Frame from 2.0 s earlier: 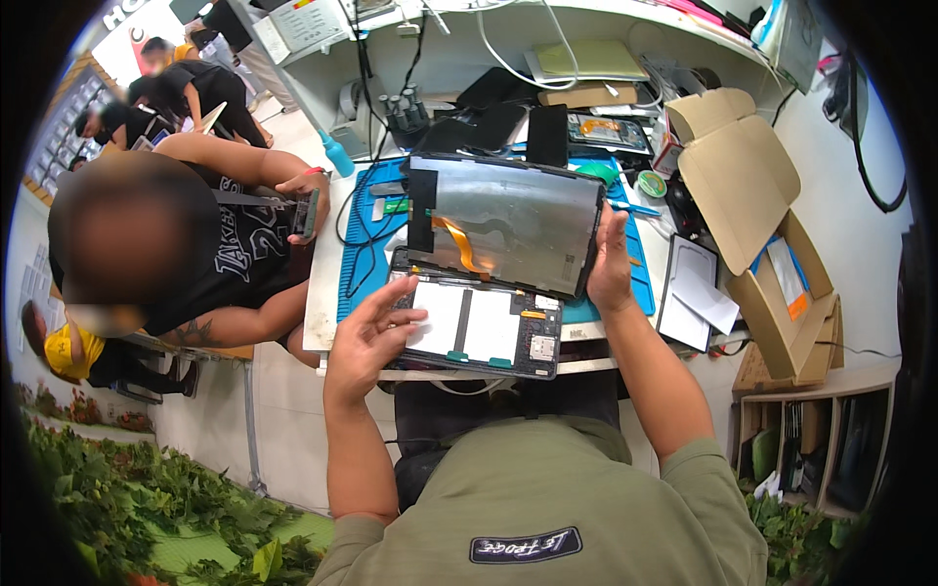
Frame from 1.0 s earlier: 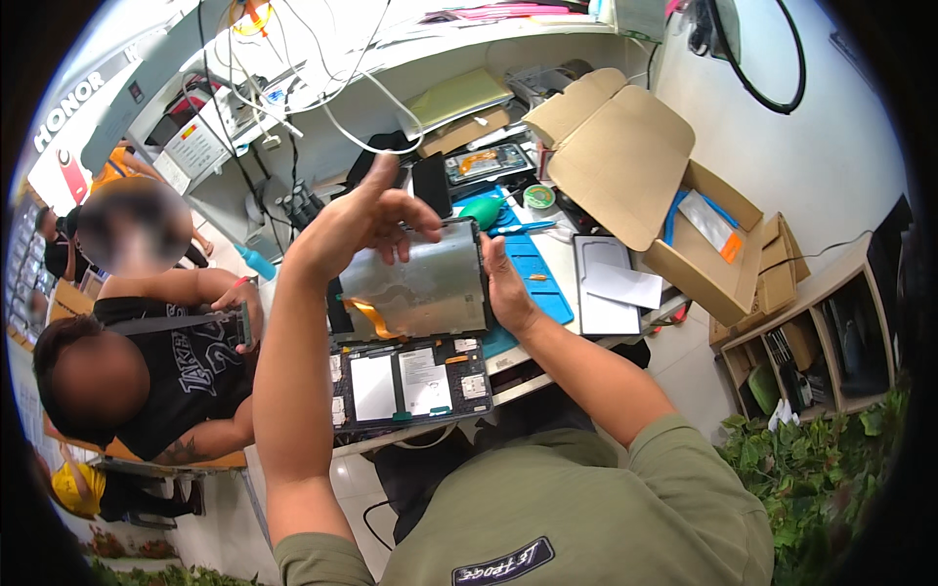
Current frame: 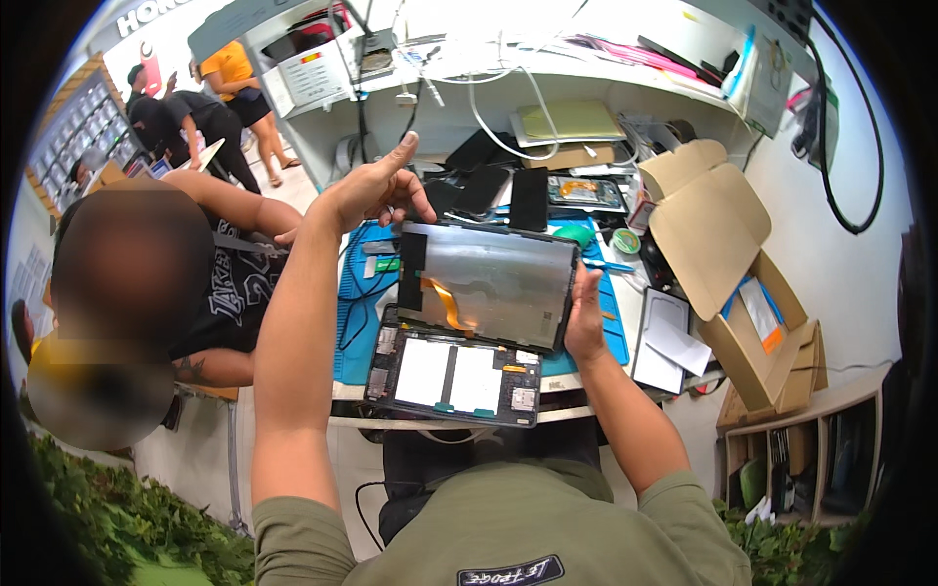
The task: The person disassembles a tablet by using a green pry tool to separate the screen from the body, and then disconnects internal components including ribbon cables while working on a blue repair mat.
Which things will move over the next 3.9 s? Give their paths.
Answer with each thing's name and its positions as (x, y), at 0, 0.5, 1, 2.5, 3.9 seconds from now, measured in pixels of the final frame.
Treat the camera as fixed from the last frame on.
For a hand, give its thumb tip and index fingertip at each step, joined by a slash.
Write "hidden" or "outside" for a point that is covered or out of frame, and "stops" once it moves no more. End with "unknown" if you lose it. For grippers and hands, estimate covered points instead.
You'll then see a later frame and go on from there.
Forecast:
left hand: (412, 132)/(416, 205) (324, 209)/(375, 256) (311, 302)/(380, 360) (267, 361)/(330, 309) (251, 378)/(305, 312)
right hand: (599, 271)/(549, 247) (600, 269)/(550, 246) (598, 267)/(547, 246) (550, 301)/(548, 255) (553, 300)/(550, 260)

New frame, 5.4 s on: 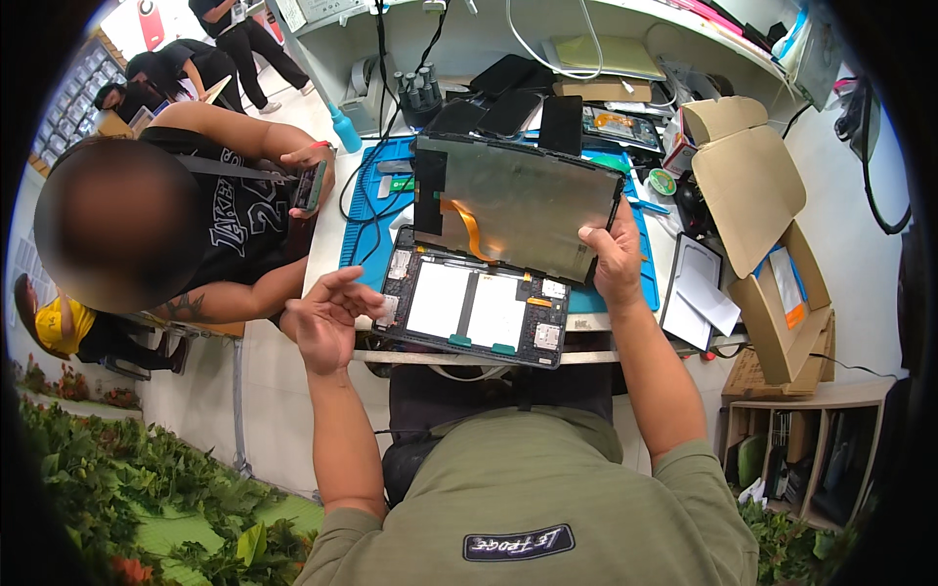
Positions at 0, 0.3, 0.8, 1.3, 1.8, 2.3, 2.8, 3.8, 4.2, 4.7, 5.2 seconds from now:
left hand: (279, 305)/(358, 272) (406, 335)/(401, 297) (441, 319)/(443, 273) (423, 304)/(425, 258) (426, 298)/(435, 257) (410, 318)/(423, 275) (503, 333)/(519, 288) (371, 325)/(368, 311) (358, 283)/(358, 275) stops

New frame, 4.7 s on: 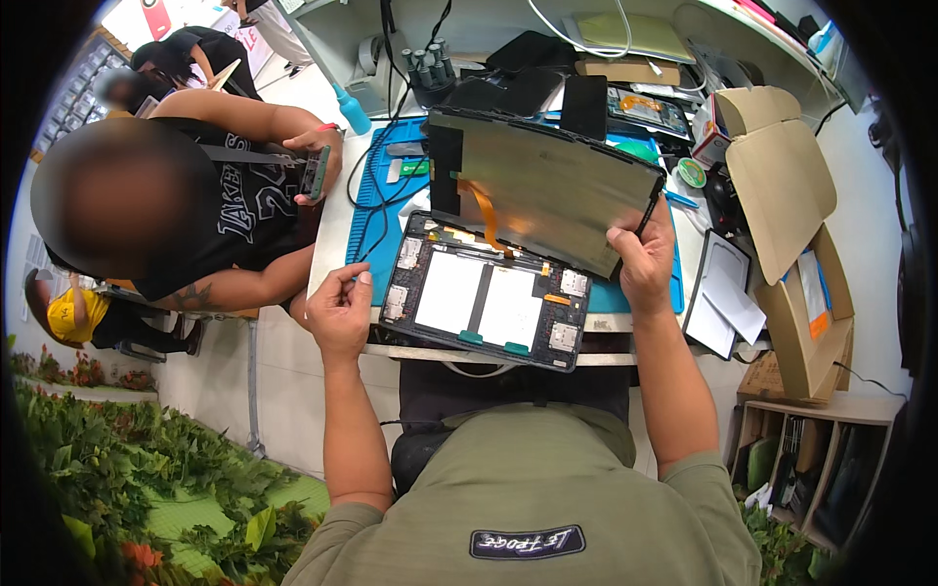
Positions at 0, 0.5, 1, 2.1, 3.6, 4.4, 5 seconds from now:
left hand: (365, 274)/(364, 267) (365, 274)/(364, 267) (364, 274)/(364, 267) (377, 288)/(368, 265) (404, 297)/(399, 261) (404, 284)/(405, 258) (407, 286)/(406, 259)

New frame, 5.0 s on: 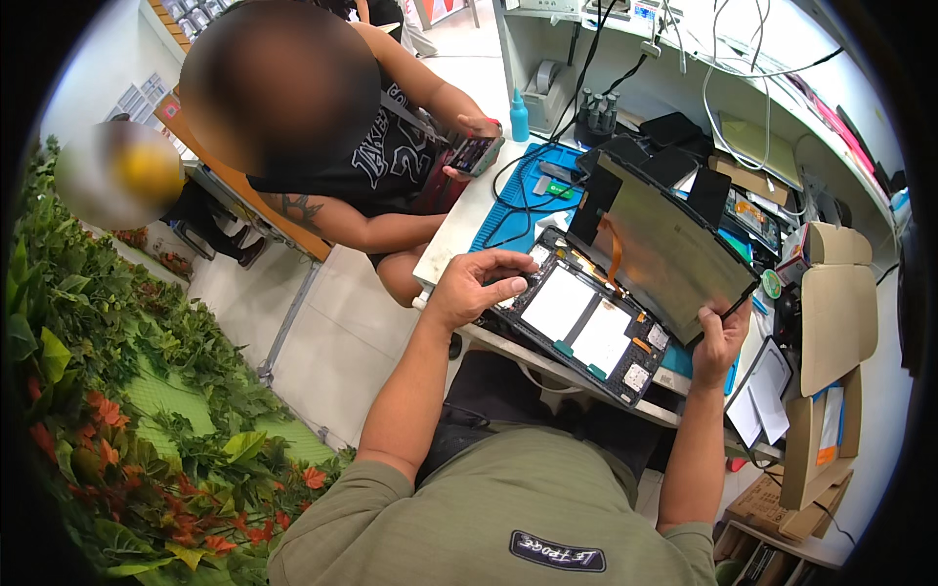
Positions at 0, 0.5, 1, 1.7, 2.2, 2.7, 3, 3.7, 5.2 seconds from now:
left hand: (522, 285)/(528, 262) (529, 295)/(526, 249) (554, 364)/(527, 233) (499, 332)/(416, 211) (503, 266)/(447, 196) (439, 211)/(448, 192) (445, 209)/(468, 206) (456, 213)/(476, 219) (433, 202)/(477, 207)

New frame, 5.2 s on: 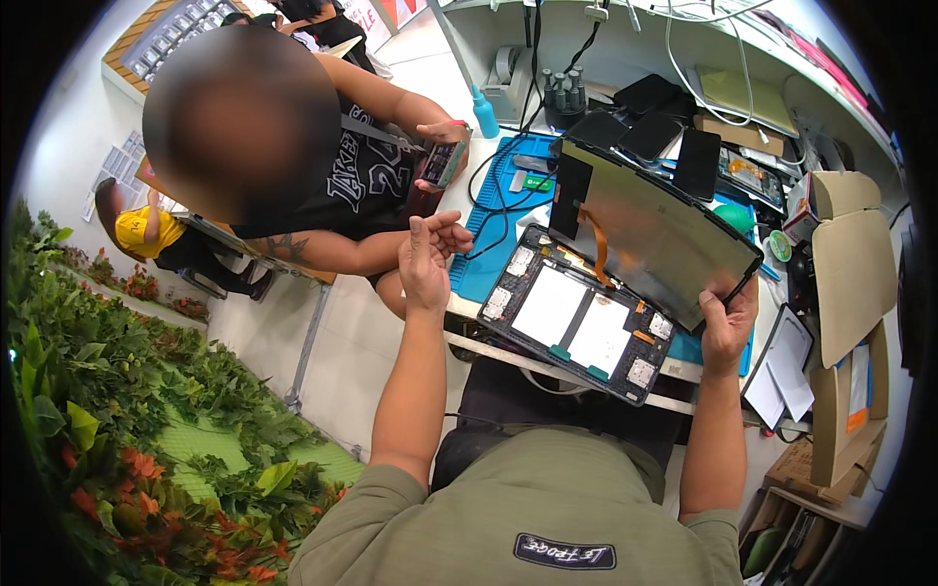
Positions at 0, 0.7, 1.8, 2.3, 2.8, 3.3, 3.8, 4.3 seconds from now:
tablet screen panel with orange ribbon cable: (652, 231) (652, 231) (638, 239) (647, 237) (650, 241) (646, 237) (646, 233) (636, 248)
left hand: (406, 222)/(454, 216) (421, 216)/(458, 215) (534, 317)/(515, 232) (528, 418)/(513, 254) (513, 337)/(523, 248) (499, 296)/(520, 257) (506, 288)/(521, 256) (433, 241)/(489, 232)
right hand: (706, 294)/(727, 253) (705, 288)/(727, 246) (707, 291)/(715, 267) (701, 307)/(723, 272) (708, 309)/(726, 268) (703, 311)/(719, 274) (699, 306)/(710, 277) (697, 302)/(703, 275)

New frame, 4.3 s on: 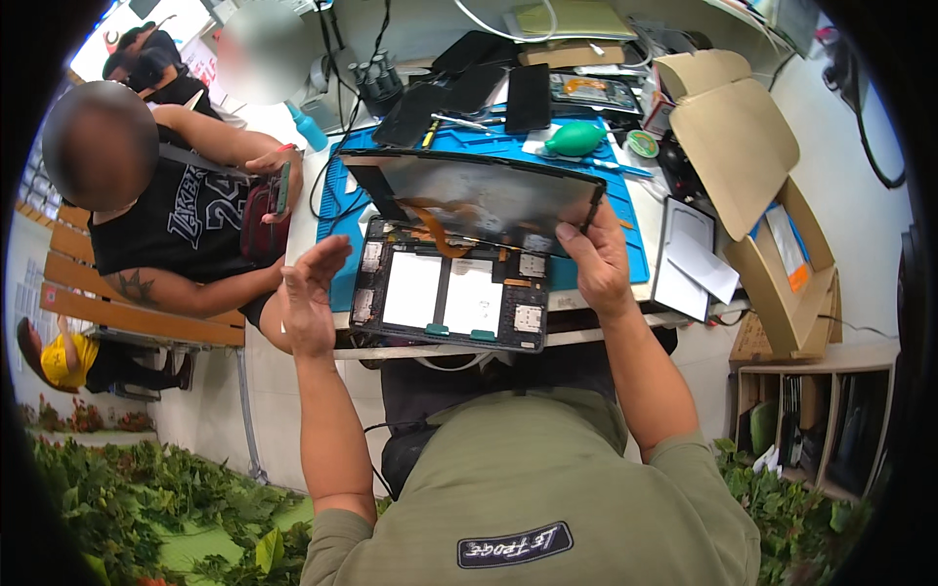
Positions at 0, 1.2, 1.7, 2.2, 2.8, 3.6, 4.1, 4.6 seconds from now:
tablet screen panel with orange ribbon cable: (475, 199) (463, 311) (464, 314) (476, 295) (496, 280) stops
open tablet body with white batteries: (447, 292) (447, 292) (456, 285) (463, 268) (478, 254) stops
left hand: (279, 271)/(335, 241) (359, 317)/(353, 279) (368, 326)/(364, 296) (371, 303)/(365, 286) (413, 321)/(391, 286) (352, 168)/(346, 146) (374, 91)/(365, 77) (361, 81)/(352, 76)
right hand: (561, 228)/(557, 198) (564, 330)/(531, 330) (564, 340)/(526, 331) (560, 322)/(541, 307) (584, 306)/(546, 286) (584, 341)/(560, 274) (592, 309)/(577, 235) (555, 258)/(540, 209)

